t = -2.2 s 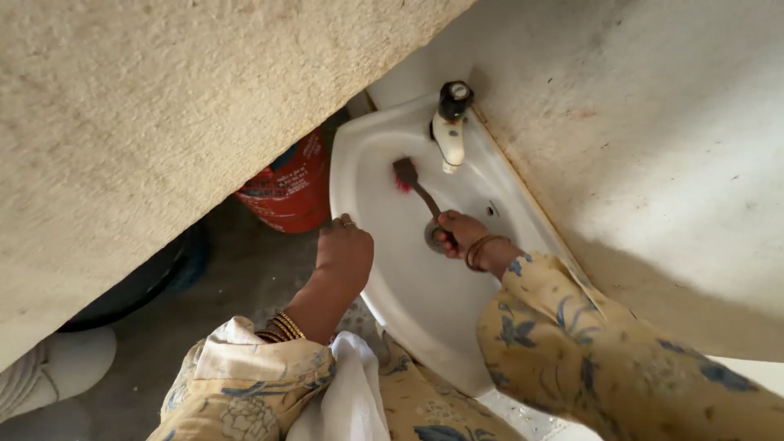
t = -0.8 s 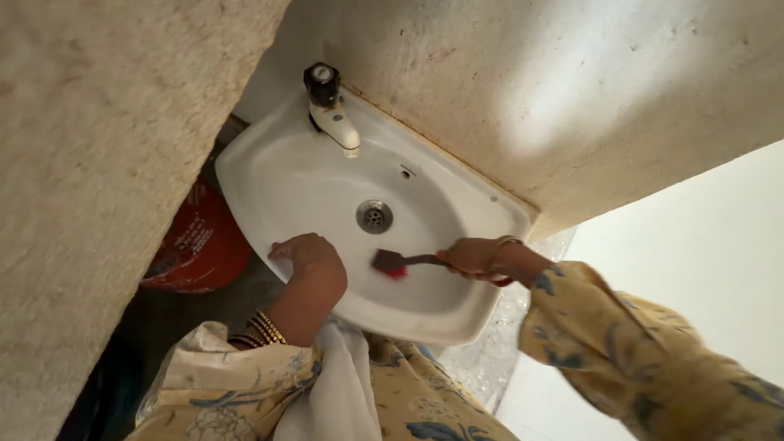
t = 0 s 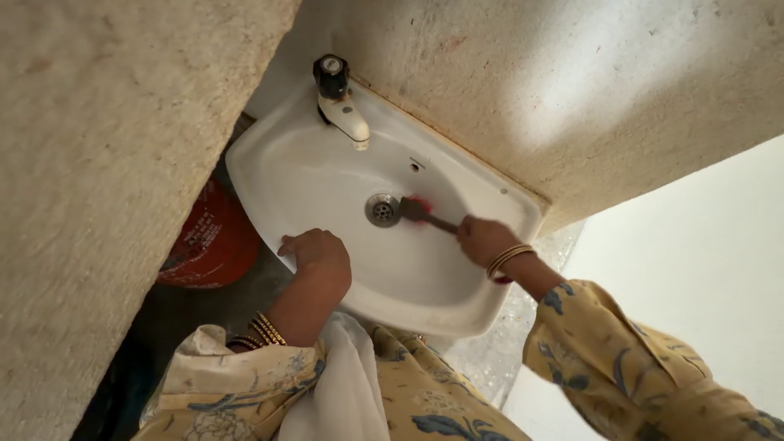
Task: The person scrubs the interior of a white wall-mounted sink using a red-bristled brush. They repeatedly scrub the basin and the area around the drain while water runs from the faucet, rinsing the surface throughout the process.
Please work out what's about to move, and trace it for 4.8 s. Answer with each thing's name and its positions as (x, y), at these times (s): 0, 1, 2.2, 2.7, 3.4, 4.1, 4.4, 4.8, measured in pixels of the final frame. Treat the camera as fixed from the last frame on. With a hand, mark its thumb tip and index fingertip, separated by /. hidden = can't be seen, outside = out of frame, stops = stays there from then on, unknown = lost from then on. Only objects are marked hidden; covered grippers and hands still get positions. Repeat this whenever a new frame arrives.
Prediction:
brown scrub brush with red bristles: (441, 224) (409, 209) (359, 233) (394, 231) (391, 224) (404, 208) (403, 207) (394, 229)
left hand: (319, 278)/(310, 255) (325, 276)/(319, 256) (327, 276)/(319, 252) (327, 275)/(321, 254) (352, 288)/(325, 264) (336, 277)/(323, 260) (355, 286)/(324, 259) (339, 280)/(322, 261)
right hand: (459, 233)/(464, 233) (417, 242)/(412, 247) (403, 250)/(399, 260) (408, 245)/(407, 259) (411, 240)/(418, 252) (419, 233)/(418, 245) (421, 228)/(418, 234) (418, 237)/(424, 246)

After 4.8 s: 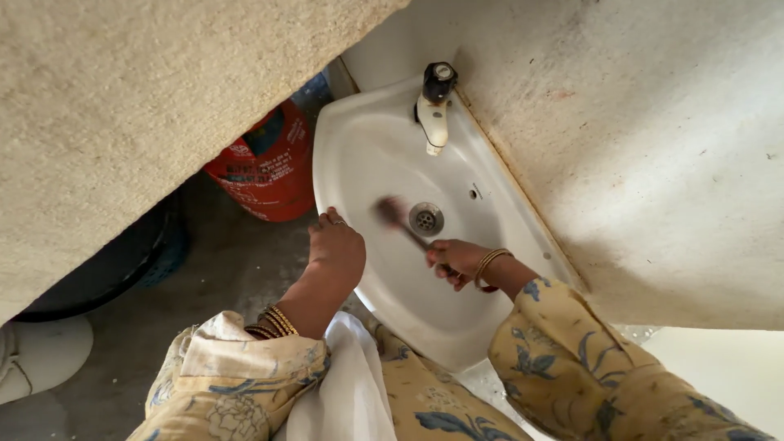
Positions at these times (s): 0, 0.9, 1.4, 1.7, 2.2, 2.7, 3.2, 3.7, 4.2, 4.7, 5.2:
brown scrub brush with red bristles: (414, 236) (443, 220) (402, 240) (417, 235) (414, 227) (409, 237) (414, 224) (406, 235) (425, 219) (415, 231) (426, 217)
left hand: (345, 259)/(338, 235) (351, 266)/(338, 229) (353, 261)/(341, 227) (353, 274)/(340, 238) stops
right hand: (433, 254)/(434, 265) (449, 249)/(450, 255) (433, 251)/(436, 267) (437, 251)/(432, 264) (432, 247)/(427, 259) (423, 249)/(423, 266) (431, 239)/(427, 254) (423, 252)/(424, 268) (436, 242)/(432, 249) (430, 255)/(428, 265) (437, 235)/(433, 249)

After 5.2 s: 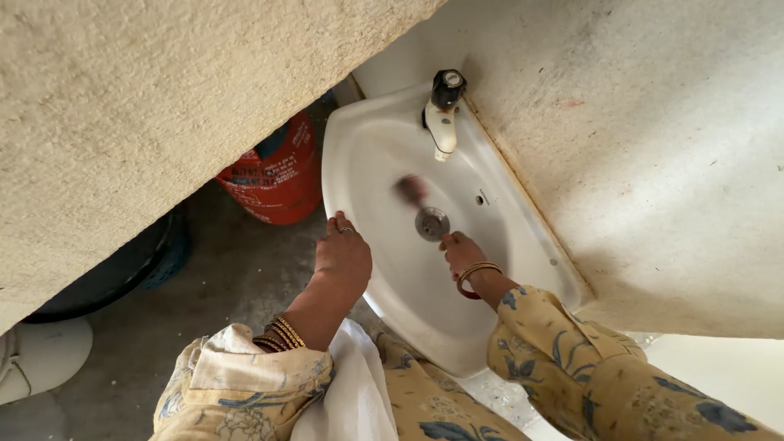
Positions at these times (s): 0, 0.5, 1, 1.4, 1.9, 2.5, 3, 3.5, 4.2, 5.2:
brown scrub brush with red bristles: (431, 218) (398, 233) (422, 228) (396, 228) (438, 210) (412, 235) (441, 267) (420, 188) (435, 181) (454, 252)
left hand: (361, 269)/(348, 231) (358, 260)/(349, 230) (360, 259)/(350, 224) (360, 258)/(350, 226) (359, 260)/(349, 228) (352, 253)/(351, 245) (350, 244)/(354, 243) (362, 240)/(366, 242) (353, 272)/(354, 267) (378, 280)/(362, 252)
right hand: (442, 236)/(438, 251) (422, 259)/(419, 270) (424, 250)/(422, 263) (421, 257)/(416, 265) (436, 241)/(429, 251) (433, 252)/(431, 262) (462, 273)/(481, 301) (441, 208)/(436, 197) (448, 195)/(450, 196) (480, 265)/(470, 255)

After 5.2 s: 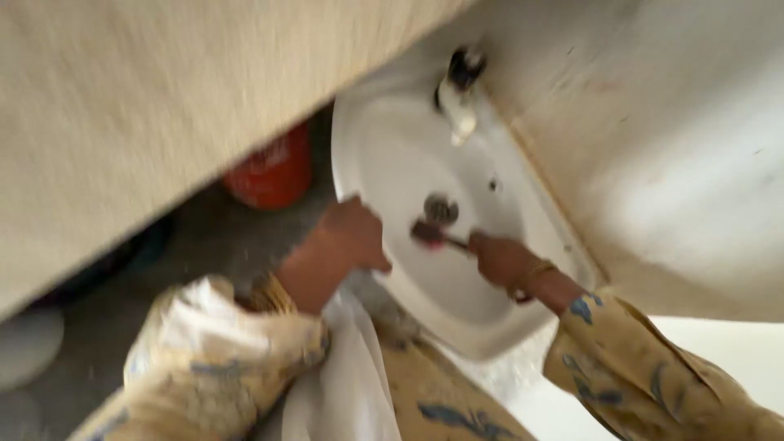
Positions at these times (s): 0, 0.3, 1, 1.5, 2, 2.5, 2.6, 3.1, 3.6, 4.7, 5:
brown scrub brush with red bristles: (456, 243) (454, 246) (456, 269) (425, 191) (464, 266) (426, 158) (425, 164) (462, 268) (433, 179) (426, 176) (432, 251)
left hand: (382, 270)/(364, 241) (378, 266)/(359, 224) (361, 256)/(354, 231) (371, 254)/(367, 226) (375, 272)/(359, 239) (379, 272)/(362, 231) (377, 274)/(360, 234) (373, 275)/(356, 233) (382, 275)/(362, 214) (382, 275)/(361, 204) (376, 274)/(354, 197)
right hand: (481, 256)/(471, 246) (480, 261)/(473, 253) (481, 272)/(488, 288) (439, 195)/(444, 207) (478, 262)/(496, 277) (440, 160)/(443, 169) (438, 164)/(441, 176) (478, 267)/(495, 280) (443, 193)/(448, 192) (438, 176)/(442, 187) (448, 249)/(456, 266)

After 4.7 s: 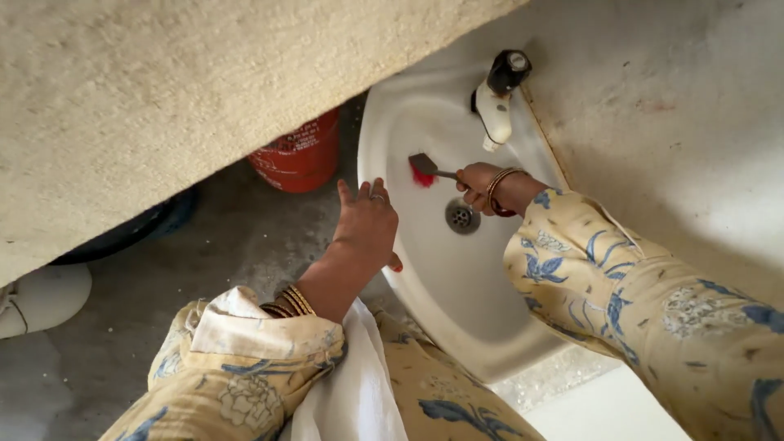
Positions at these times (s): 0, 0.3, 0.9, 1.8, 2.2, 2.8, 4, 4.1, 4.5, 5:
brown scrub brush with red bristles: (448, 175) (446, 251) (443, 190) (455, 244) (449, 168) (456, 268) (466, 257) (457, 237) (451, 179) (455, 259)
right hand: (461, 176)/(464, 188) (463, 252)/(469, 270) (450, 192)/(453, 208) (467, 243)/(477, 260) (453, 175)/(456, 184) (472, 269)/(483, 288) (479, 254)/(491, 271) (472, 234)/(482, 249) (462, 177)/(466, 196) (467, 259)/(477, 279)

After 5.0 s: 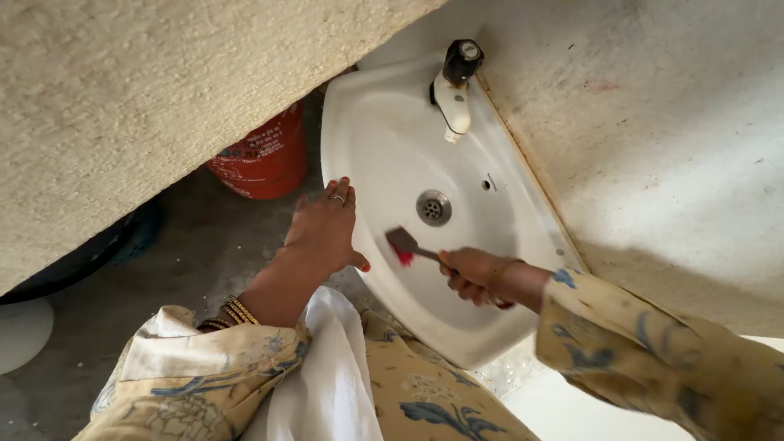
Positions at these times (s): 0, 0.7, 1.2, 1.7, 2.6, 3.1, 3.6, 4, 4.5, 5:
brown scrub brush with red bristles: (428, 254) (421, 171) (442, 262) (423, 187) (450, 267) (424, 174) (450, 268) (421, 167) (438, 273) (418, 176)
right hand: (440, 253)/(451, 272) (424, 181)/(428, 187) (452, 261)/(468, 284) (437, 205)/(443, 204) (466, 263)/(484, 276) (433, 197)/(438, 194) (466, 263)/(483, 278) (423, 171)/(429, 186) (455, 269)/(467, 290) (430, 173)/(434, 190)

